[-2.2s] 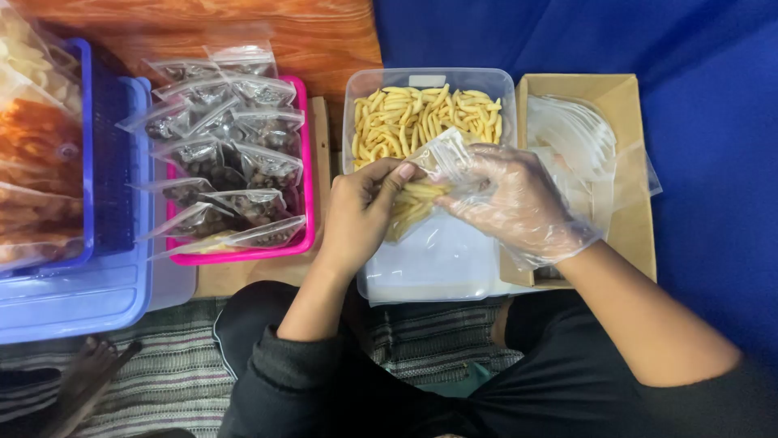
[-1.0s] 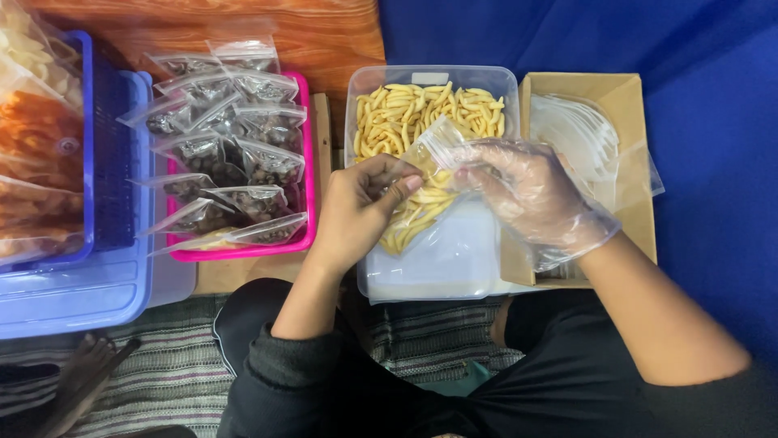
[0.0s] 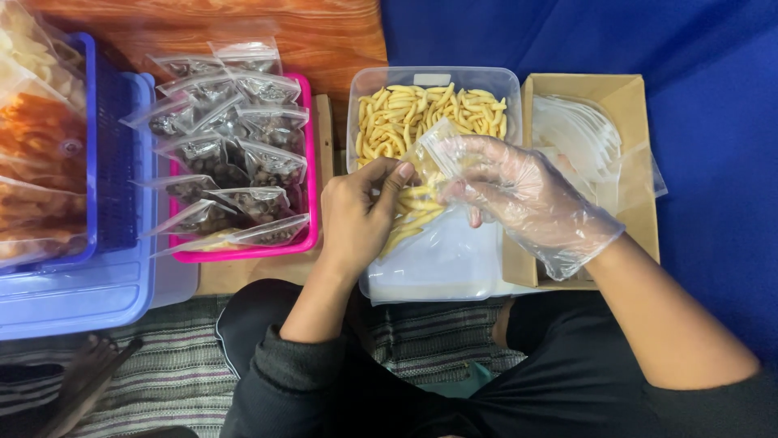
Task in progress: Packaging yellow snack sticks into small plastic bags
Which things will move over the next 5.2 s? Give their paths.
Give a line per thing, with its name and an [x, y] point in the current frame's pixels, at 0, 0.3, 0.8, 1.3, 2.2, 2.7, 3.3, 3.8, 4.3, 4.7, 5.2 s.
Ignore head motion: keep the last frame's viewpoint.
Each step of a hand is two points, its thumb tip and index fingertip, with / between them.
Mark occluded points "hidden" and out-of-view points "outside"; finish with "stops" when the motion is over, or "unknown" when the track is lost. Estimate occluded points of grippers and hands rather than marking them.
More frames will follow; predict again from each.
clear zip bag of yellow snack sticks: [421, 189] [416, 190] [426, 208] [423, 211] [424, 204] [428, 206] [426, 199] [418, 168] [394, 147] [392, 151] [393, 156]
left hand: [405, 164]/[412, 180] [402, 171]/[408, 186] [437, 209]/[428, 196] [427, 187]/[431, 194] [417, 176]/[423, 185] [421, 179]/[426, 190] [413, 170]/[422, 179] [450, 200]/[408, 119] [425, 177]/[367, 112] [419, 180]/[362, 119] [422, 181]/[369, 121]
right hand: [456, 190]/[445, 151] [450, 198]/[432, 151] [460, 193]/[443, 143] [456, 211]/[435, 136] [462, 198]/[457, 117] [462, 219]/[443, 125] [459, 200]/[466, 100] [445, 183]/[450, 103] [468, 133]/[460, 96] [469, 161]/[439, 141] [463, 147]/[457, 139]

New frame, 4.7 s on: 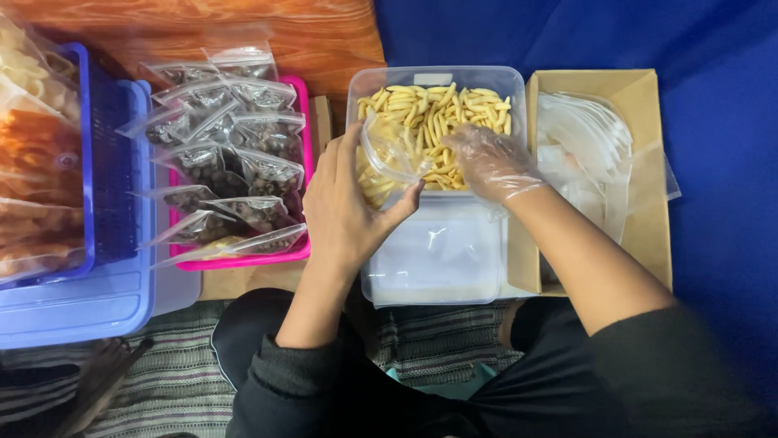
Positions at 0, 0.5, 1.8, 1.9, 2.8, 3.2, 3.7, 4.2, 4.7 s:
clear zip bag of yellow snack sticks: [389, 158] [391, 163] [412, 181] [416, 185] [415, 196] [412, 200] [416, 200] [424, 220] [431, 228]
pinch of yellow snack sticks: hidden [459, 144] [455, 164] [448, 164] hidden hidden hidden hidden hidden
left hand: [418, 187]/[358, 126] [421, 189]/[366, 128] [443, 203]/[408, 130] [449, 211]/[415, 136] [452, 205]/[422, 143] [449, 210]/[420, 145] [441, 227]/[413, 145] [431, 215]/[431, 204] [425, 204]/[430, 220]
right hand: [473, 162]/[442, 141] [466, 147]/[461, 139] [489, 156]/[475, 179] [475, 160]/[469, 182] [452, 174]/[425, 165] [454, 181]/[427, 187] [448, 202]/[426, 187] [435, 213]/[457, 225] [436, 228]/[443, 226]

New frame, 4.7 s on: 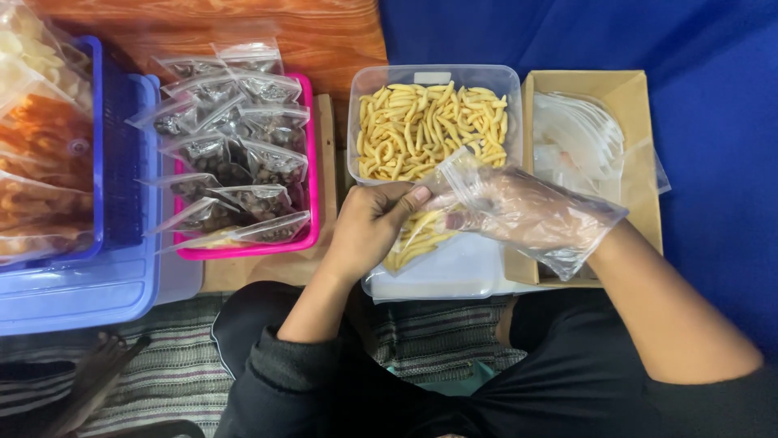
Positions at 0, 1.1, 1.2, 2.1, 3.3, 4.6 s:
clear zip bag of yellow snack sticks: [429, 214] [430, 203] [429, 202] [431, 209] [399, 161] [407, 157]
left hand: [424, 192]/[429, 208] [450, 215]/[449, 195] [449, 209]/[445, 207] [423, 189]/[427, 211] [438, 187]/[373, 114] [435, 180]/[383, 114]
right hand: [434, 211]/[441, 213] [446, 196]/[438, 184] [456, 196]/[450, 172] [449, 184]/[437, 184] [443, 124]/[408, 139] [465, 132]/[454, 116]

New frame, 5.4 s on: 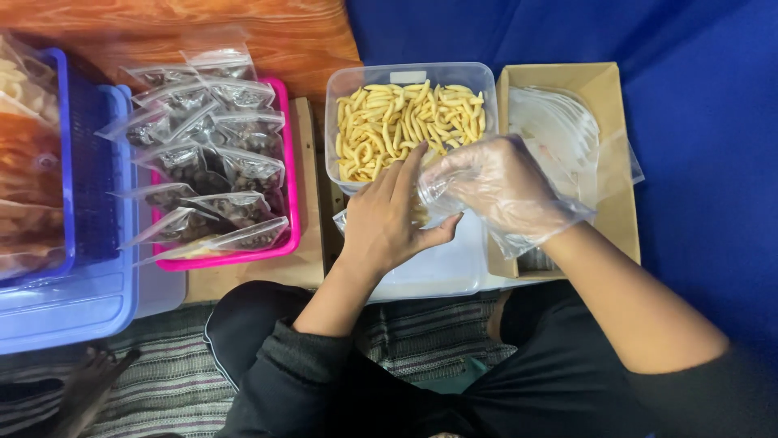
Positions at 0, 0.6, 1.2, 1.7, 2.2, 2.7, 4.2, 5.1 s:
clear zip bag of yellow snack sticks: [419, 201] [390, 230] [389, 240] [387, 209] [389, 207] [391, 209] [405, 216] [408, 209]
left hand: [457, 220]/[424, 144] [423, 237]/[416, 142] [398, 200]/[401, 206] [375, 171]/[378, 180] [372, 172]/[376, 181] [376, 175]/[380, 184] [417, 213]/[406, 215] [405, 185]/[412, 200]
right hand: [427, 190]/[418, 179] [427, 206]/[404, 189] [409, 222]/[408, 207] [458, 169]/[431, 160] [435, 191]/[414, 196] [417, 189]/[432, 221] [413, 203]/[413, 195] [426, 202]/[422, 181]

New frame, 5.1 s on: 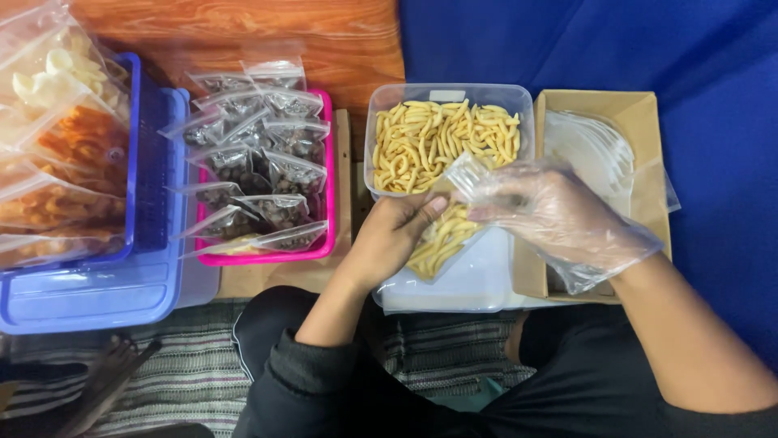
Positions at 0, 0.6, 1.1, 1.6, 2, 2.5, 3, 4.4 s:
clear zip bag of yellow snack sticks: [450, 221] [443, 218] [436, 209] [440, 209] [430, 182] [405, 166] [412, 171] [435, 213]
left hand: [450, 198]/[454, 214] [435, 185]/[433, 221] [426, 180]/[429, 214] [460, 214]/[453, 190] [463, 209]/[416, 130] [439, 188]/[377, 120] [441, 195]/[390, 130] [468, 221]/[447, 159]
right hand: [469, 217]/[465, 196] [470, 213]/[452, 193] [458, 207]/[455, 161] [480, 195]/[467, 141] [457, 193]/[456, 124] [466, 178]/[462, 160] [451, 181]/[450, 168] [452, 206]/[435, 195]

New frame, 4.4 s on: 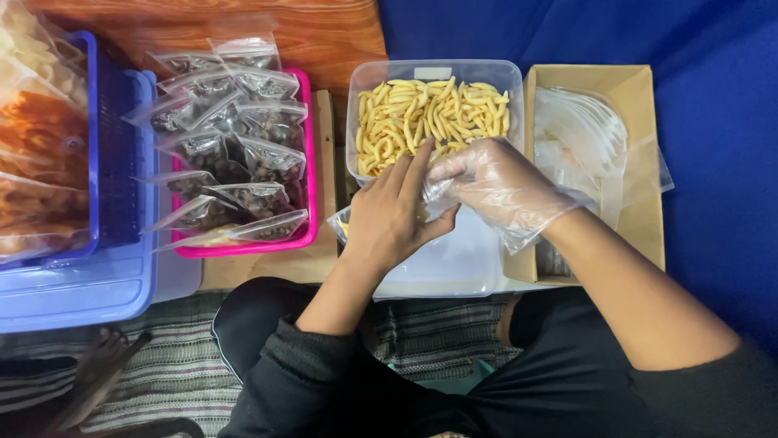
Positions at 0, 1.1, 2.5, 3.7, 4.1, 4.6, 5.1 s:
clear zip bag of yellow snack sticks: [419, 198] [412, 190] [433, 242] [428, 260] [424, 270] [430, 261] [425, 257]
left hand: [453, 206]/[430, 141] [448, 200]/[411, 118] [454, 261]/[460, 208] [449, 275]/[463, 241] [445, 282]/[464, 248] [443, 274]/[464, 239] [440, 263]/[458, 232]
right hand: [437, 191]/[419, 180] [441, 151]/[422, 153] [482, 186]/[458, 185] [478, 244]/[466, 231] [479, 254]/[488, 248] [501, 243]/[500, 232] [494, 239]/[475, 213]

